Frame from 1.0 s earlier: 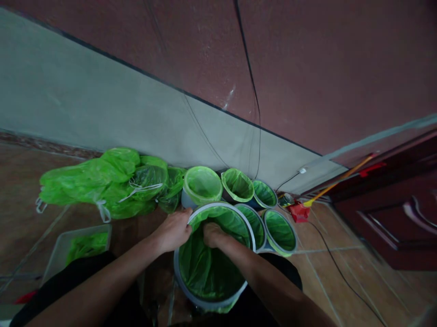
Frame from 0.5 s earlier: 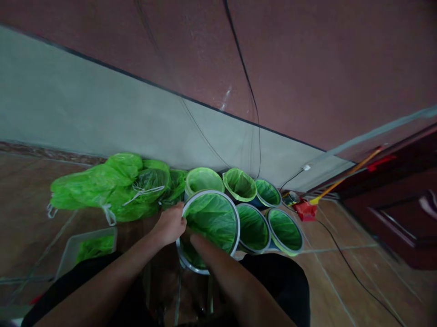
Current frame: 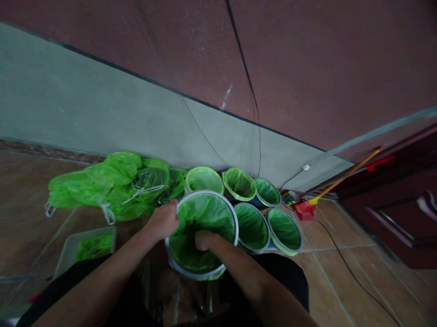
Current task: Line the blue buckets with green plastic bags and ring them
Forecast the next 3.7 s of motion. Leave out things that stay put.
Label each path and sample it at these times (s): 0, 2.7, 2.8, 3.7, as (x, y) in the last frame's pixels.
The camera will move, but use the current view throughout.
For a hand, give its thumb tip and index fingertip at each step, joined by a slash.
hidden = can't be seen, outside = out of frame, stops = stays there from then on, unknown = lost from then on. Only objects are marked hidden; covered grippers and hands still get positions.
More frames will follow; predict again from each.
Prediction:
blue bucket with green liner and grey ring: (202, 234) (175, 225) (176, 224) (176, 219)
left hand: (172, 215)/(176, 210) (167, 242)/(168, 248) (178, 254)/(180, 252) (186, 239)/(185, 240)
right hand: (192, 235)/(193, 238) (179, 254)/(177, 248) (187, 246)/(185, 246) (206, 233)/(199, 237)

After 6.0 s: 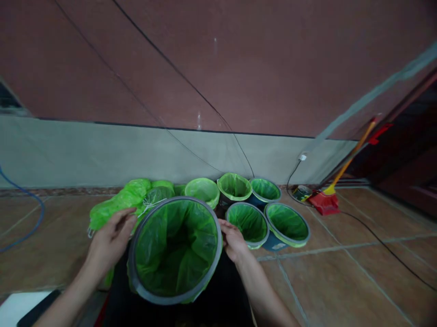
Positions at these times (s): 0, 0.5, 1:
left hand: (139, 222)/(141, 216) (176, 199)/(176, 201) (140, 227)/(147, 235)
right hand: (215, 223)/(215, 223) (206, 205)/(205, 202) (216, 206)/(214, 213)

